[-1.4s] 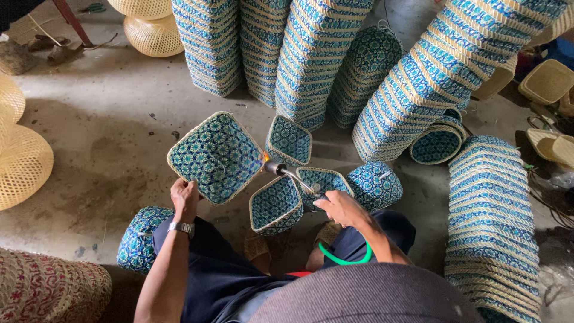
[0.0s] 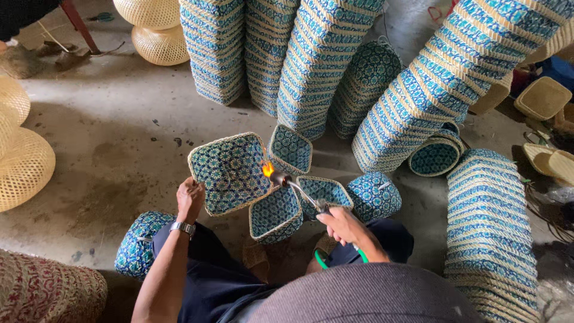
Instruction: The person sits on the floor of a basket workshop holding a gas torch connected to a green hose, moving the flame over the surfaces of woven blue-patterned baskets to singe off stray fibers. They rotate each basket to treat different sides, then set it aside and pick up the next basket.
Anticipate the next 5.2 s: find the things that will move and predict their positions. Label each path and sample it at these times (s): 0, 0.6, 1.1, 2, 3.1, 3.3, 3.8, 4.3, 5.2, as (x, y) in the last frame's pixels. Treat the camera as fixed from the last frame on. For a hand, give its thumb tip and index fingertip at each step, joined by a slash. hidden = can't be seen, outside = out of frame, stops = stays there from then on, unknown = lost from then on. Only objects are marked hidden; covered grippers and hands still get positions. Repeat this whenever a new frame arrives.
gas torch with green hose: (305, 195) (306, 199) (270, 178) (312, 182) (301, 175) (302, 175) (297, 172) (303, 170) (309, 172)
blue patterned woven basket: (231, 173) (229, 166) (246, 177) (223, 162) (226, 179) (222, 179) (219, 180) (212, 175) (203, 168)
left hand: (203, 179)/(200, 185) (206, 177)/(205, 181) (216, 177)/(212, 177) (220, 148)/(226, 136) (206, 173)/(204, 172) (199, 173)/(196, 172) (204, 174)/(202, 169) (197, 174)/(194, 169) (156, 177)/(170, 171)
right hand: (319, 216)/(327, 226) (320, 220)/(328, 230) (292, 205)/(299, 214) (331, 210)/(338, 223) (322, 198)/(331, 209) (323, 196)/(334, 209) (322, 197)/(326, 204) (325, 193)/(334, 201) (336, 195)/(344, 207)

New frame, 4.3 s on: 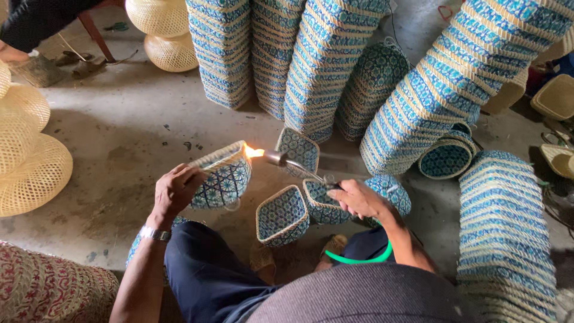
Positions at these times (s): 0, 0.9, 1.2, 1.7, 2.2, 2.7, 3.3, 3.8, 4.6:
gas torch with green hose: (308, 172) (313, 174) (314, 192) (318, 181) (311, 181) (312, 177) (299, 174) (289, 196) (303, 187)
blue patterned woven basket: (218, 178) (210, 171) (207, 166) (215, 167) (214, 169) (221, 172) (230, 176) (213, 168) (212, 162)
left hand: (203, 176)/(200, 171) (165, 179)/(178, 174) (169, 184)/(185, 173) (175, 182)/(188, 171) (174, 179)/(187, 173) (181, 172)/(187, 171) (204, 181)/(206, 179) (201, 185)/(204, 176) (188, 182)/(196, 173)
right hand: (329, 195)/(339, 203) (340, 197)/(349, 209) (339, 212)/(348, 225) (343, 200)/(353, 214) (333, 205)/(342, 218) (334, 199)/(344, 211) (318, 196)/(327, 207) (313, 215)/(321, 224) (326, 212)/(333, 223)

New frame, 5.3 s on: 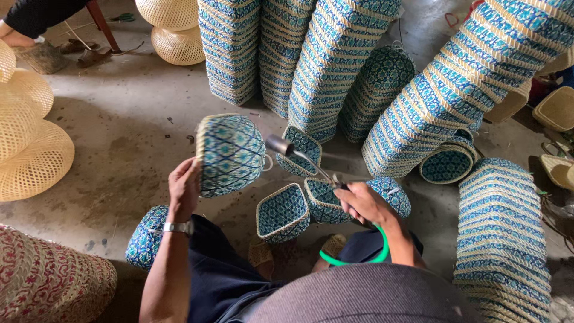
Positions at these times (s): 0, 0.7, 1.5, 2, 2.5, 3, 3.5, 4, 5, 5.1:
gas torch with green hose: (317, 168) (327, 163) (311, 162) (311, 163) (314, 163) (307, 168) (323, 172) (337, 174) (319, 182) (317, 183)
blue patterned woven basket: (231, 155) (142, 167) (158, 237) (159, 235) (164, 235) (164, 237) (152, 236) stops
blue patterned woven basket: (283, 213) (283, 213) (283, 213) (283, 213) (283, 213) (283, 213) (283, 213) (279, 217) (237, 177) (234, 177)
left hand: (196, 163)/(201, 158) (114, 193)/(112, 183) (124, 260)/(130, 248) (145, 241)/(113, 247) (175, 220)/(154, 207) (181, 230)/(155, 216) (215, 204)/(205, 189) (286, 231)/(282, 227) (200, 168)/(204, 176) (193, 169)/(199, 174)
right hand: (339, 192)/(347, 205) (346, 193)/(352, 205) (333, 190)/(338, 202) (331, 191)/(336, 202) (334, 193)/(337, 200) (327, 196)/(331, 205) (337, 198)/(340, 211) (350, 207)/(343, 208) (337, 205)/(342, 219) (339, 206)/(343, 220)

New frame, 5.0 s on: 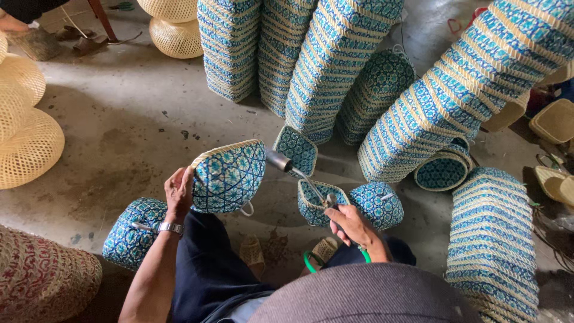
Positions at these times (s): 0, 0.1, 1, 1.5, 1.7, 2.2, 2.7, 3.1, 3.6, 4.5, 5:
gas torch with green hose: (311, 186) (309, 187) (315, 190) (297, 198) (309, 188) (296, 192) (307, 185) (299, 195) (310, 194) (320, 181) (315, 183)
blue patterned woven basket: (228, 177) (224, 176) (213, 155) (216, 152) (218, 153) (216, 152) (216, 159) (215, 157) (215, 150) (217, 157) (225, 166)
left hand: (190, 167)/(194, 174) (182, 167)/(189, 172) (168, 171)/(185, 158) (179, 178)/(196, 163) (179, 178)/(198, 161) (174, 174)/(194, 159) (181, 179)/(194, 163) (181, 179)/(192, 164) (177, 167)/(195, 154) (164, 147)/(182, 151) (188, 148)/(195, 150)
right hand: (328, 210)/(332, 224) (330, 211)/(334, 226) (336, 217)/(339, 232) (325, 226)/(330, 238) (326, 219)/(332, 235) (321, 220)/(324, 232) (324, 218)/(330, 232) (322, 223)/(328, 237) (332, 220)/(326, 226) (341, 204)/(337, 216) (340, 204)/(336, 213)

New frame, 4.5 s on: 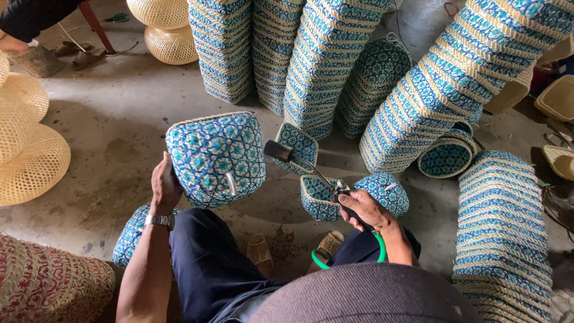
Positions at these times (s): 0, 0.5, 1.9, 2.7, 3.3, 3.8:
gas torch with green hose: (319, 175) (314, 177) (319, 173) (301, 174) (287, 177) (288, 182)
blue patterned woven basket: (216, 159) (224, 167) (229, 168) (238, 162) (233, 169) (216, 163)
left hand: (163, 152)/(181, 155) (186, 152)/(194, 153) (195, 166)/(203, 165) (225, 177)/(230, 173) (228, 179)/(232, 174) (207, 177)/(211, 170)
right hand: (341, 196)/(339, 208) (340, 197)/(336, 206) (339, 195)/(347, 211) (322, 198)/(333, 212) (307, 204)/(314, 206) (308, 210)/(318, 212)

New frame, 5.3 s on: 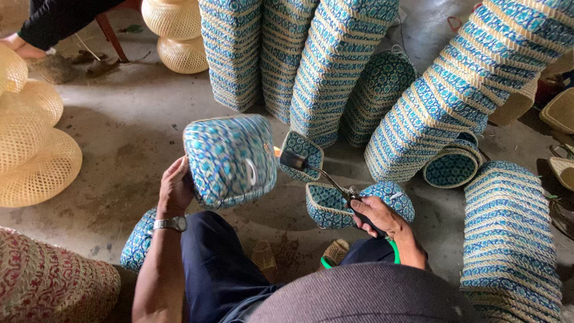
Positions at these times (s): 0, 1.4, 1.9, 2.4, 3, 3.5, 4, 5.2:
gas torch with green hose: (330, 180) (321, 146) (317, 146) (286, 138) (328, 155) (346, 146) (344, 153) (297, 179)
blue patterned woven basket: (230, 161) (237, 143) (237, 147) (253, 153) (260, 159) (283, 177) (282, 189) (254, 177)
left hand: (184, 159)/(195, 152) (246, 190)/(251, 179) (243, 198)/(245, 193) (252, 201)/(257, 195) (271, 208)/(277, 193) (283, 217)/(269, 193) (253, 214)/(255, 204) (242, 202)/(229, 182)
right hand: (353, 201)/(351, 213) (336, 169)/(345, 182) (334, 166)/(344, 180) (304, 163)/(312, 173) (316, 189)/(327, 197) (329, 177)/(335, 182) (339, 180)/(341, 189) (317, 206)/(325, 205)

